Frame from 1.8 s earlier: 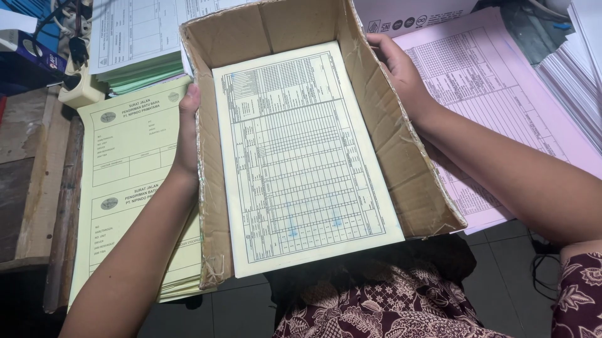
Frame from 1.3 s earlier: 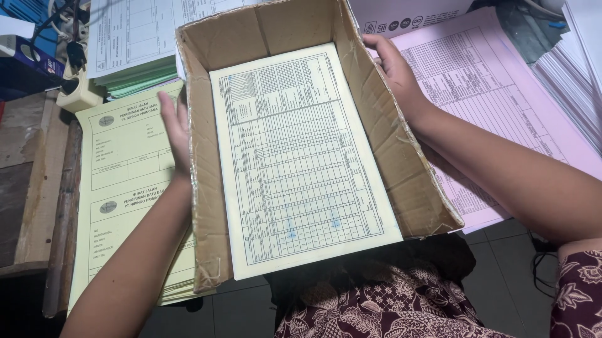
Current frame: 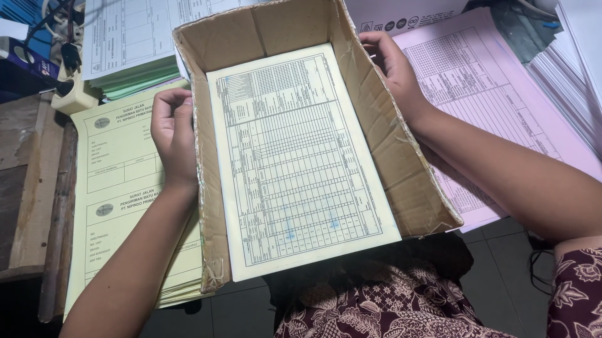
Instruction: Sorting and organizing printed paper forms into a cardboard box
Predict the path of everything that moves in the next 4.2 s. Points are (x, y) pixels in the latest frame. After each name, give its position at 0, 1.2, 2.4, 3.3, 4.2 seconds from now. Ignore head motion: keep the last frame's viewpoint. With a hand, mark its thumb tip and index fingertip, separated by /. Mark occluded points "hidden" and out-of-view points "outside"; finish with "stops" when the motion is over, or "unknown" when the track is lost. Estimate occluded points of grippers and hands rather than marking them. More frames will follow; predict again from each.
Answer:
pink form with lined sections: (491, 108) (491, 108) (491, 108) (544, 57) (355, 77)
left hand: (186, 102)/(190, 99) (188, 103)/(190, 98) (180, 99)/(182, 95) (370, 149)/(369, 119) (270, 98)/(272, 80)
right hand: (356, 64)/(352, 41) (356, 64)/(351, 41) (417, 122)/(438, 116) (471, 116)/(495, 138) (373, 109)/(373, 38)

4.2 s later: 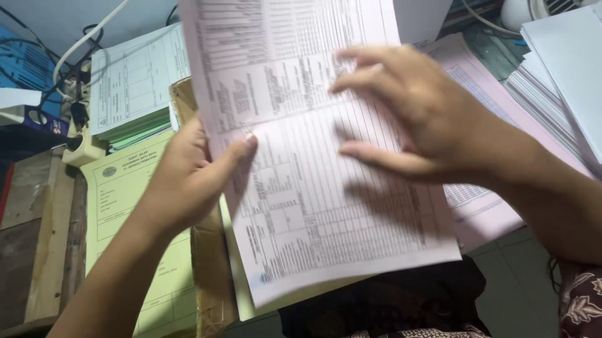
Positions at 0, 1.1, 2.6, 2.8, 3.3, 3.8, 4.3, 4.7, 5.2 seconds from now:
open cardboard box: (209, 235) (209, 235) (209, 235) (209, 235) (291, 170) (302, 168) stops
pink form with lined sections: (320, 136) (283, 183) (280, 180) (272, 183) (272, 183) (285, 183) (282, 193) stops
yellow Surat Jalan form: (127, 230) (127, 230) (127, 230) (127, 230) (127, 230) (127, 230) (127, 230) (124, 241) (117, 247)
left hand: (254, 148)/(256, 130) (251, 183)/(250, 190) (278, 264)/(283, 231) (304, 287)/(269, 215) (192, 201)/(192, 207) (248, 277)/(244, 290) (160, 307)/(163, 282) (202, 296)/(181, 270) (103, 316)/(120, 275)
right hand: (345, 154)/(337, 94) (369, 170)/(329, 147) (395, 294)/(305, 210) (355, 244)/(315, 178) (336, 161)/(341, 84) (376, 278)/(360, 243) (173, 218)/(152, 195) (143, 230)/(162, 216) (174, 213)/(145, 216)

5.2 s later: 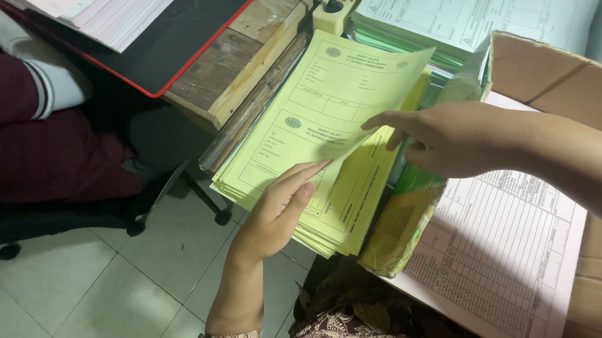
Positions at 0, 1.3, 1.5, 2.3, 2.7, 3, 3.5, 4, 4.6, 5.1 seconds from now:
open cardboard box: (522, 211) (522, 211) (522, 211) (522, 211) (522, 211) (537, 215) (514, 209) (523, 217) stops
yellow Surat Jalan form: (329, 131) (565, 164) (564, 210) (495, 207) stops
left hand: (313, 184)/(331, 160) (493, 259)/(497, 259) (513, 318)/(519, 307) (415, 308)/(444, 274) outside/(512, 237) (457, 241)/(422, 178) (393, 294)/(404, 208) (369, 282)/(403, 195) (347, 203)/(389, 116) (358, 187)/(388, 117)
right hand: (408, 151)/(366, 127) outside outside outside/(519, 280) outside outside outside/(584, 324) outside outside outside

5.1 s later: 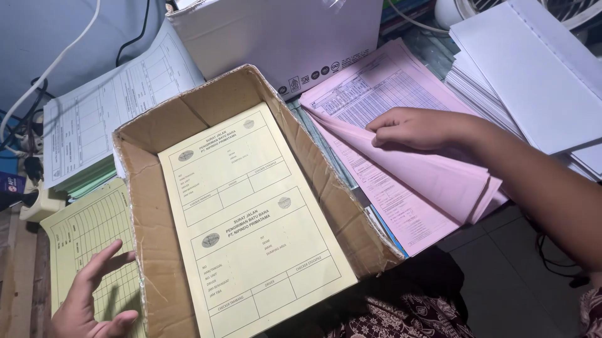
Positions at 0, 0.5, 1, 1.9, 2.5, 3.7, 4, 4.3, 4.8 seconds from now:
open cardboard box: (250, 211) (250, 211) (250, 211) (250, 211) (255, 204) (256, 195) (257, 197) (257, 196) (252, 199)
pink form with dense blue grid: (404, 117) (415, 135) (406, 123) (406, 139) (394, 134) stops
left hand: (134, 318)/(116, 242) (226, 282)/(206, 200) (356, 303)/(389, 217) (223, 251)/(204, 182) (121, 186)/(123, 170) (122, 194)/(120, 163) (123, 191)/(122, 162) (117, 199)/(121, 161) (123, 183)/(130, 178)
right hand: (372, 141)/(375, 156) (348, 182)/(379, 165) (368, 145)/(389, 147) (352, 156)/(368, 168) (300, 144)/(293, 97) (297, 142)/(290, 120) (296, 151)/(278, 114) (304, 140)/(316, 128) (296, 163)/(282, 117)

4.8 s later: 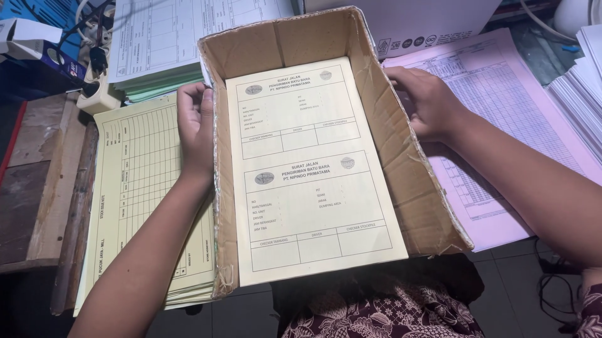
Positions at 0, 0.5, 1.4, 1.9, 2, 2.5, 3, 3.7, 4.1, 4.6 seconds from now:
pink form with dense blue grid: (489, 127) (489, 127) (497, 135) (522, 125) (522, 126) (520, 125) (507, 133) (511, 133) (484, 142) (378, 142)
left hand: (205, 96)/(210, 93) (244, 134)/(252, 110) (417, 115)/(403, 135) (465, 92)/(461, 109) (461, 115)/(465, 116) (495, 113)/(482, 126) (471, 100)/(467, 119) (468, 103)/(465, 120) (496, 113)/(530, 98) (298, 152)/(308, 143)
right hand: (378, 126)/(375, 75) (400, 118)/(386, 102) (442, 179)/(473, 180) (463, 154)/(487, 173) (473, 148)/(496, 168) (501, 150)/(520, 167) (543, 140)/(526, 169) (542, 149)/(532, 166) (510, 145)/(508, 132) (452, 118)/(436, 109)

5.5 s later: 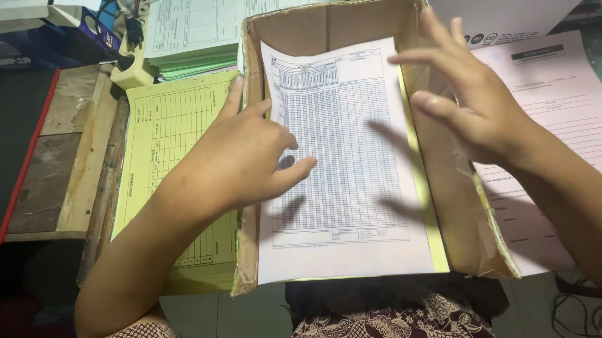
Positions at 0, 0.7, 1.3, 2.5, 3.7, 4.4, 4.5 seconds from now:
open cardboard box: (357, 141) (364, 130) (363, 130) (359, 134) stops
pink form with dense blue grid: (339, 155) (343, 142) (344, 143) (340, 147) stops
left hand: (317, 162)/(283, 166) (314, 242)/(336, 218) (346, 299)/(352, 227) (233, 48)/(239, 69) (238, 59)/(241, 67) stops
right hand: (418, 99)/(395, 62) (461, 38)/outside (465, 37)/outside (438, 26)/(427, 29) (431, 30)/(424, 34) (431, 35)/(424, 34) (441, 38)/(422, 33)

